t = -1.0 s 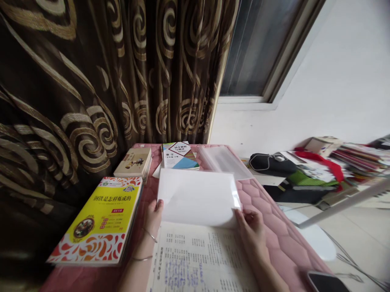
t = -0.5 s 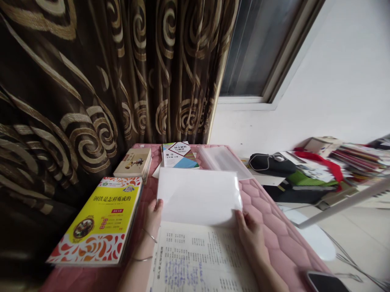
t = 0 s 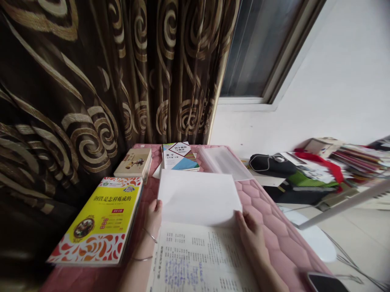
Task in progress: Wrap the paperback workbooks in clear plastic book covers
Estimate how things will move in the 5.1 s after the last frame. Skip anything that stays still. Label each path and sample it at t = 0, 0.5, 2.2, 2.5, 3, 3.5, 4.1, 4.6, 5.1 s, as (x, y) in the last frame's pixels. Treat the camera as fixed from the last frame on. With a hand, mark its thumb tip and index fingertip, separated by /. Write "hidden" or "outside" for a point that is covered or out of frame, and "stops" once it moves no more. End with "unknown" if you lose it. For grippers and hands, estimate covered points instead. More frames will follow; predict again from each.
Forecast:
white and tan Chinese workbook in a clear plastic cover: (197, 227) (197, 228) (193, 241) stops
left hand: (162, 201)/(163, 207) (162, 200)/(163, 208) (158, 221)/(156, 210) (183, 237)/(185, 218) (188, 217)/(184, 203) (184, 200)/(181, 188) (173, 199)/(161, 187) (183, 198)/(181, 186) (169, 206)/(161, 195)
right hand: (238, 211)/(234, 215) (237, 209)/(236, 218) (226, 216)/(221, 213) (228, 219)/(222, 216) (204, 214)/(202, 209) (188, 196)/(193, 187) (206, 194)/(212, 187) (193, 194)/(197, 186) (201, 192)/(208, 186)

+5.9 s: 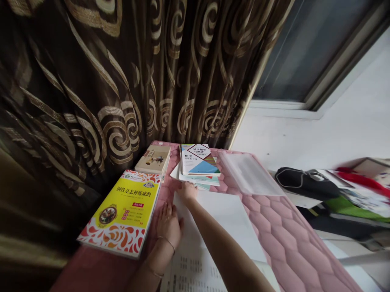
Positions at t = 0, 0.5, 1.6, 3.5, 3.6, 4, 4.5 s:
left hand: (179, 218)/(175, 206) (179, 218)/(174, 206) (263, 242)/(248, 217) (261, 246)/(251, 224) (258, 245)/(249, 223) (204, 205)/(205, 192) (191, 199)/(182, 187)
right hand: (176, 189)/(182, 187) (176, 187)/(180, 187) (244, 210)/(248, 211) unknown

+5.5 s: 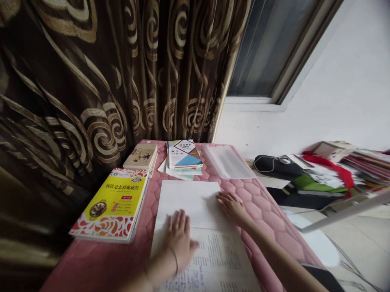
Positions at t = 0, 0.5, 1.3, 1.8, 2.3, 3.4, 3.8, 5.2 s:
white and tan Chinese workbook in a clear plastic cover: (195, 230) (196, 228) (214, 232) (213, 231) (196, 231) (183, 230) (189, 230) (196, 234)
right hand: (218, 200)/(216, 197) (199, 185)/(199, 178) (269, 235)/(283, 247) (275, 236)/(267, 237) (247, 212)/(225, 210) (187, 196)/(190, 186) (209, 202)/(208, 196) (201, 197)/(208, 188)

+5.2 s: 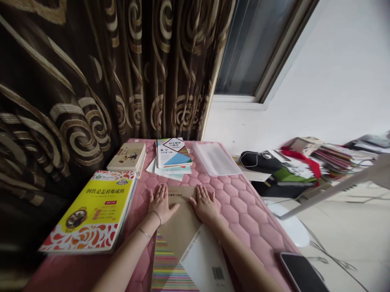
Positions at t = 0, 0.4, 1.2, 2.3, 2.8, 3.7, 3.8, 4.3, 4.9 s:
white and tan Chinese workbook in a clear plastic cover: (186, 234) (187, 233) (185, 234) (187, 231) (187, 231) (185, 227) (186, 224) (186, 227) (188, 227)
left hand: (175, 202)/(166, 186) (184, 258)/(192, 238) (159, 291)/(164, 260) (180, 289)/(190, 281) (165, 269)/(163, 264) (187, 221)/(188, 226) (196, 216)/(199, 220) (183, 223)/(183, 223) (156, 210)/(158, 197)
right hand: (190, 197)/(197, 187) (186, 245)/(182, 225) outside/(221, 271) (160, 255)/(148, 231) (165, 204)/(163, 188) (182, 205)/(173, 203) (190, 199)/(178, 195) unknown

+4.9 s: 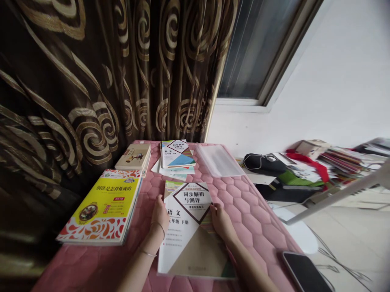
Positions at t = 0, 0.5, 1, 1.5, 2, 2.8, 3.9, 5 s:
left hand: (161, 208)/(163, 195) (162, 207)/(166, 197) (188, 201)/(190, 188) (174, 194)/(168, 183) (183, 198)/(186, 186) (177, 212)/(179, 198) (164, 285)/(167, 262) (215, 272)/(217, 261)
right hand: (213, 205)/(210, 205) (210, 208)/(209, 201) (179, 195)/(178, 186) (191, 191)/(197, 183) (180, 195)/(179, 185) (192, 206)/(196, 195) (209, 291)/(209, 256) (208, 267)/(192, 238)

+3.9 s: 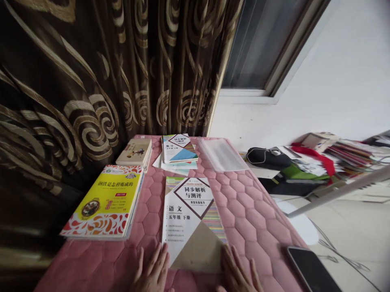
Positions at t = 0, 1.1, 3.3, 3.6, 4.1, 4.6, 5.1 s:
white and tan Chinese workbook in a clear plastic cover: (193, 220) (191, 218) (189, 190) stops
left hand: (167, 277)/(170, 255) (218, 265)/(220, 254) unknown
right hand: (212, 282)/(212, 250) (211, 262)/(195, 233) (207, 185)/(209, 183) (207, 186)/(208, 183) (217, 199)/(214, 198) (192, 226)/(189, 221) (200, 223)/(198, 221)

